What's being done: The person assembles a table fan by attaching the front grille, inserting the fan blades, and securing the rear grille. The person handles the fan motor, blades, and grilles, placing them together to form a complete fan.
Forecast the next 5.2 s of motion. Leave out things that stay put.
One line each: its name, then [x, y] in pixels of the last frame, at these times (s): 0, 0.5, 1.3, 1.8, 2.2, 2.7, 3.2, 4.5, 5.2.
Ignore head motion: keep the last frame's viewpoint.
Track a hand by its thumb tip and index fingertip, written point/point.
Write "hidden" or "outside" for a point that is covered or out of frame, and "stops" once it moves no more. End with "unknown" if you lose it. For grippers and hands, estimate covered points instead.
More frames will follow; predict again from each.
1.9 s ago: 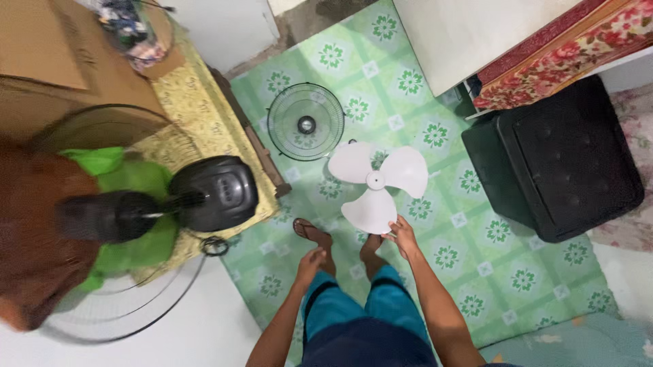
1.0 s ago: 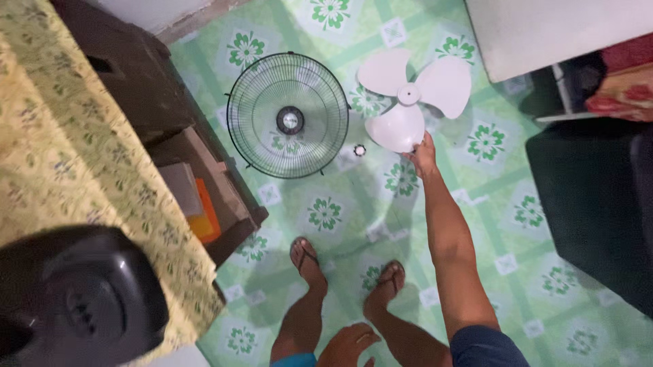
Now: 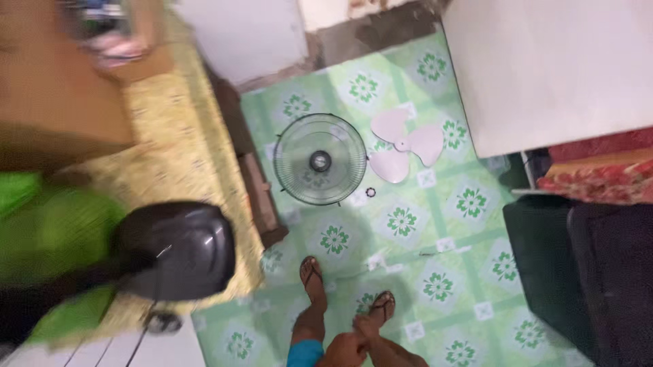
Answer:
left hand: [364, 350]/[365, 347] outside outside outside outside outside outside outside outside
right hand: [363, 305]/[360, 306] [360, 329]/[356, 316] [69, 364]/[86, 341] outside outside outside outside outside outside

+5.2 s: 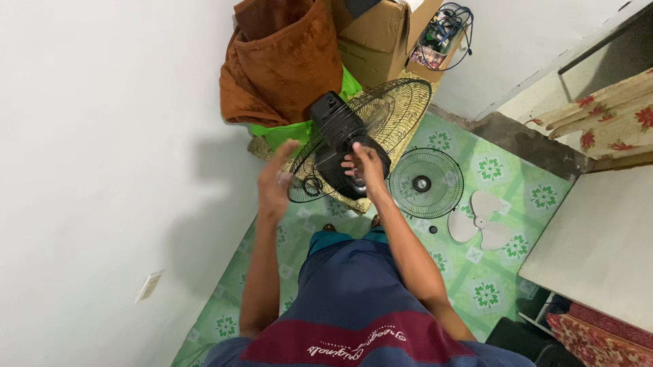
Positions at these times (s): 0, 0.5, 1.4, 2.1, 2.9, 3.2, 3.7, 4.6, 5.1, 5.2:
left hand: [289, 170]/[290, 141] [321, 122]/[321, 103] [307, 139]/[323, 111] [322, 139]/[325, 116] [323, 139]/[326, 115] [323, 138]/[326, 114] [323, 137]/[326, 114] [324, 137]/[327, 112] [331, 135]/[333, 112] [332, 135]/[334, 111]
right hand: [355, 146]/[360, 144] [349, 146]/[355, 148] [360, 136]/[358, 141] [344, 155]/[354, 140] [349, 155]/[357, 138] [359, 140]/[358, 149] [347, 151]/[361, 144] [350, 148]/[363, 142] [365, 134]/[365, 139] [361, 136]/[361, 141]

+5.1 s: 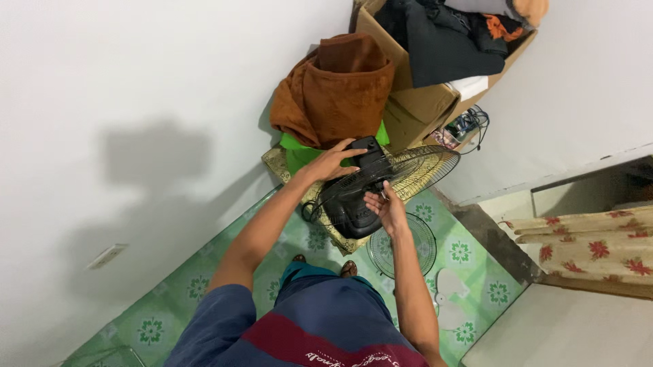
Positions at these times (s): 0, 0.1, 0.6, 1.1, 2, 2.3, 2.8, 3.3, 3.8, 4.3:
left hand: [356, 173]/[364, 153] [357, 173]/[366, 153] [349, 169]/[363, 156] [343, 174]/[360, 158] [344, 169]/[357, 157] [346, 165]/[356, 154] [341, 176]/[358, 159] [342, 180]/[357, 160] stops
right hand: [387, 182]/[382, 186] [383, 182]/[380, 186] [369, 194]/[389, 186] [379, 185]/[380, 188] [373, 187]/[376, 193] [369, 201]/[380, 187] [386, 187]/[377, 192] [359, 199]/[387, 189] [371, 192]/[376, 191] [373, 201]/[394, 192]

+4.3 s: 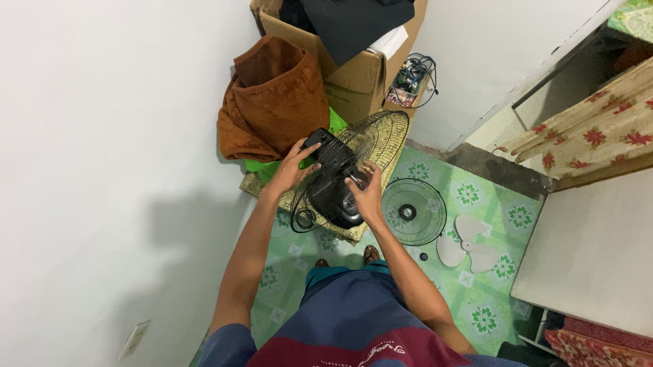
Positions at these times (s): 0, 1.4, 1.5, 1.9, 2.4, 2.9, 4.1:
right hand: [347, 180]/[364, 164] [363, 163]/[354, 176] [359, 165]/[357, 171] [345, 180]/[361, 166] [365, 166]/[342, 180] [345, 180]/[358, 165] [350, 170]/[363, 166]

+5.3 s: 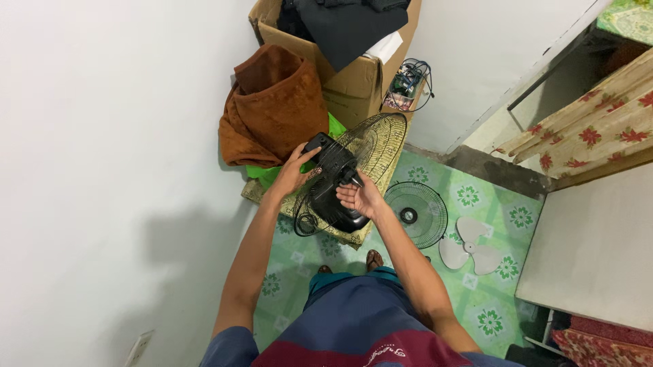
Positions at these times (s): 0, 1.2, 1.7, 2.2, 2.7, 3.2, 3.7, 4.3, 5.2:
black ring-shaped lock nut: [351, 174] [352, 175] [353, 177] [354, 178] [372, 194] [404, 213] [397, 230] [416, 274] [442, 290]
left hand: [312, 175]/[321, 150] [315, 174]/[321, 149] [313, 165]/[322, 151] [315, 174]/[321, 150] [314, 173]/[316, 148] [259, 209]/[256, 201] [334, 238]/[341, 227] [411, 277]/[418, 261] [409, 316]/[409, 312]
right hand: [361, 167]/[340, 185] [343, 183]/[355, 170] [363, 167]/[339, 185] [344, 183]/[356, 169] [361, 198]/[372, 183] [411, 224]/[405, 202] [389, 243]/[413, 218] [423, 296]/[452, 274] [446, 293]/[443, 291]

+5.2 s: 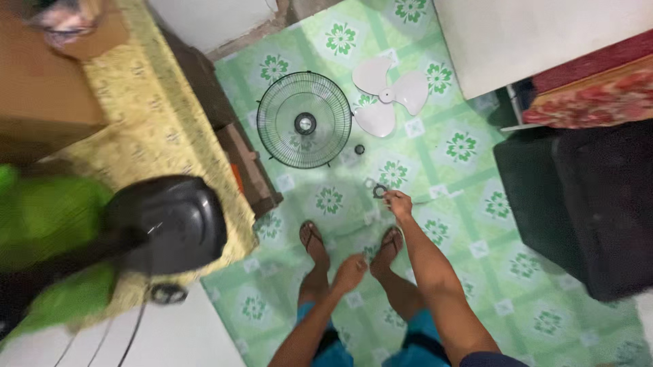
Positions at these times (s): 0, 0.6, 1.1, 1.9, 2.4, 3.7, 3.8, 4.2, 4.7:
black ring-shaped lock nut: [380, 191] [355, 148] [365, 144] stops
black wire rear fan grille: [77, 260] [77, 260] [77, 260] [77, 260] [77, 260] [104, 266] [105, 263] [144, 261] [231, 257]
left hand: [366, 263]/[365, 254] [346, 226]/[344, 220] [338, 228]/[337, 223] outside outside outside outside outside outside
right hand: [385, 191]/[381, 191] [358, 148]/[357, 148] [329, 209]/[328, 210] [180, 336]/[186, 322] outside/[54, 342] outside outside outside [341, 326]/[335, 271]

